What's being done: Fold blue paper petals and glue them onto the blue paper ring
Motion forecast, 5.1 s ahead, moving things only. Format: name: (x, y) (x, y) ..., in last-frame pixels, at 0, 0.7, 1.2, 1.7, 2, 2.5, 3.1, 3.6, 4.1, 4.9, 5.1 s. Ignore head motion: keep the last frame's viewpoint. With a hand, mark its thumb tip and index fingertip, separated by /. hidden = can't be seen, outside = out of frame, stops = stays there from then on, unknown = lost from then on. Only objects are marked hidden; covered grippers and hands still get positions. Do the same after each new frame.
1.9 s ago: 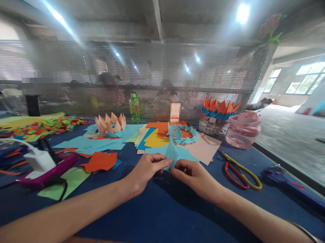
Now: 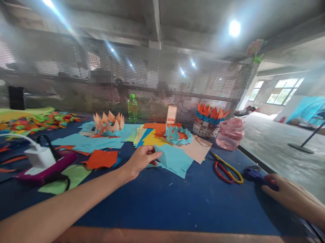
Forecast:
folded blue paper petal: (162, 157) (154, 151) (151, 150) (153, 151) (153, 150) (153, 150) (152, 149) (152, 147) (151, 146) stops
blue hot glue gun: (259, 177) (195, 144) (167, 163) (167, 165) (166, 165) stops
left hand: (165, 153)/(163, 156) (157, 147)/(154, 150) (155, 145)/(151, 148) (155, 147)/(153, 150) (155, 147)/(153, 150) (155, 146)/(152, 150) (154, 146)/(153, 149) (153, 144)/(153, 147) (152, 142)/(152, 144) (150, 140)/(150, 142) (150, 139)/(150, 142)
right hand: (260, 182)/(263, 182) (189, 148)/(191, 149) (171, 167)/(175, 168) (170, 167)/(175, 168) (170, 167)/(175, 168) (169, 167)/(175, 169) (170, 167)/(175, 169) (170, 168)/(176, 169) (170, 168)/(176, 170) (170, 168)/(175, 169) (171, 169)/(177, 171)

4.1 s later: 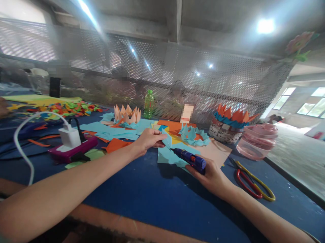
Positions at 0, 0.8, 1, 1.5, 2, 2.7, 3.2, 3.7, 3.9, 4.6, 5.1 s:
folded blue paper petal: (167, 140) (166, 139) (166, 139) (166, 139) (167, 139) (166, 138) (168, 132) (171, 131) (172, 131) (177, 158) (177, 160)
blue hot glue gun: (191, 160) (191, 161) (192, 160) (254, 176) (291, 191) stops
blue paper ring with petals: (194, 137) (194, 137) (194, 137) (194, 137) (194, 137) (192, 136) (183, 142) (179, 153) (180, 153) (185, 145) (181, 147)
left hand: (168, 137)/(168, 139) (167, 134)/(167, 136) (167, 133)/(166, 136) (168, 135)/(167, 137) (168, 135)/(167, 137) (167, 134)/(165, 137) (169, 127)/(170, 131) (172, 126)/(172, 130) (173, 127)/(174, 130) (177, 156)/(180, 159) (177, 160)/(178, 164)
right hand: (187, 166)/(193, 169) (187, 166)/(191, 169) (188, 167)/(195, 171) (249, 182)/(251, 172) (289, 195)/(293, 192) (202, 145)/(200, 140) (191, 155)/(187, 156) (182, 170)/(181, 156) (183, 168)/(183, 163) (189, 170)/(185, 177) (188, 172)/(184, 178)

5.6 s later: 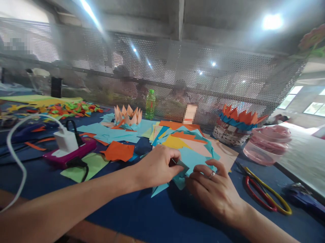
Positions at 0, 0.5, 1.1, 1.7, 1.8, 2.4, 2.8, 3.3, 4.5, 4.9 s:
folded blue paper petal: (182, 167) (181, 169) (183, 170) (183, 170) (183, 170) (183, 176) (186, 169) (198, 151) (201, 155) (202, 156)
blue paper ring with petals: (184, 154) (183, 155) (183, 156) (183, 157) (183, 157) (184, 157) (187, 158) (192, 155) (201, 155) (200, 155)
left hand: (182, 168)/(179, 172) (182, 172)/(178, 175) (182, 174)/(174, 175) (183, 175)/(174, 177) (183, 176)/(175, 178) (182, 182)/(185, 181) (195, 184)/(197, 163) (190, 177)/(176, 185) (193, 162)/(188, 159) (193, 162)/(190, 160)
right hand: (191, 181)/(190, 185) (188, 180)/(189, 182) (186, 179)/(191, 183) (187, 178)/(191, 183) (187, 179)/(191, 184) (187, 179)/(189, 183) (189, 175)/(193, 182) (195, 161)/(198, 168) (198, 160)/(193, 155) (195, 162)/(190, 157)

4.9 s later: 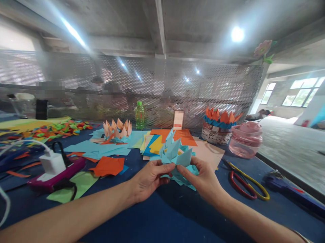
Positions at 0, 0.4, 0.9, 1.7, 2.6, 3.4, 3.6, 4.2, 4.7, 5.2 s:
folded blue paper petal: (184, 159) (185, 160) (182, 158) (185, 161) (187, 161) (184, 158) (183, 160) (175, 150) (172, 145) hidden
blue paper ring with petals: (177, 158) (177, 158) (177, 157) (176, 157) (178, 157) (178, 156) (178, 156) (177, 154) (178, 150) (191, 143)
left hand: (176, 166)/(176, 164) (176, 165)/(176, 163) (175, 163)/(172, 164) (176, 162)/(173, 165) (178, 168)/(176, 168) (177, 165)/(174, 167) (177, 166)/(173, 169) (167, 160)/(167, 160) (168, 158)/(164, 158) (171, 171)/(173, 171)
right hand: (178, 166)/(175, 162) (177, 167)/(174, 160) (184, 159)/(183, 161) (175, 168)/(175, 163) (178, 165)/(177, 165) (173, 171)/(174, 166) (175, 169)/(175, 169) (178, 172)/(180, 163) (184, 167)/(183, 165) (188, 159)/(186, 158)

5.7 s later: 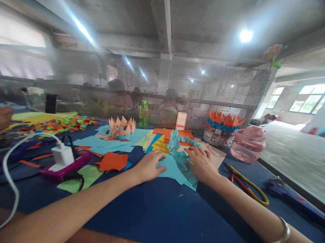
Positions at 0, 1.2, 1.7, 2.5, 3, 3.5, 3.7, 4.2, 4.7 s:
light blue paper square: (167, 165) (164, 165) (169, 165) (173, 159) (175, 157) (175, 161) (177, 159) (175, 161) (175, 161)
left hand: (166, 168)/(167, 160) (162, 167)/(161, 162) (173, 166)/(175, 162) (167, 157)/(169, 157) (170, 159)/(172, 160) (173, 158)/(174, 161) (171, 153)/(177, 160) (177, 167)/(178, 160) (176, 161)/(177, 161)
right hand: (190, 160)/(184, 151) (183, 170)/(176, 167) (180, 165)/(182, 171) (188, 169)/(184, 152) (181, 165)/(180, 164) (181, 163)/(184, 168) (182, 161)/(192, 169) (182, 163)/(188, 171) (183, 161)/(188, 166)

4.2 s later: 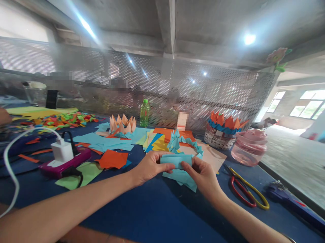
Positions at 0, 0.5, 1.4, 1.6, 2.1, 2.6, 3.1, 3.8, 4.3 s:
left hand: (178, 168)/(178, 161) (177, 162)/(178, 161) (177, 162)/(178, 162) (179, 168)/(178, 163) (177, 171)/(176, 165) (175, 169)/(172, 165) (173, 165)/(168, 160) (176, 173)/(171, 175) (173, 167)/(166, 169)
right hand: (182, 163)/(189, 172) (184, 162)/(188, 167) (183, 162)/(184, 170) (183, 163)/(187, 172) (177, 168)/(179, 172) (178, 167)/(181, 175) (181, 163)/(185, 172) (175, 173)/(177, 176) (181, 168)/(184, 174)

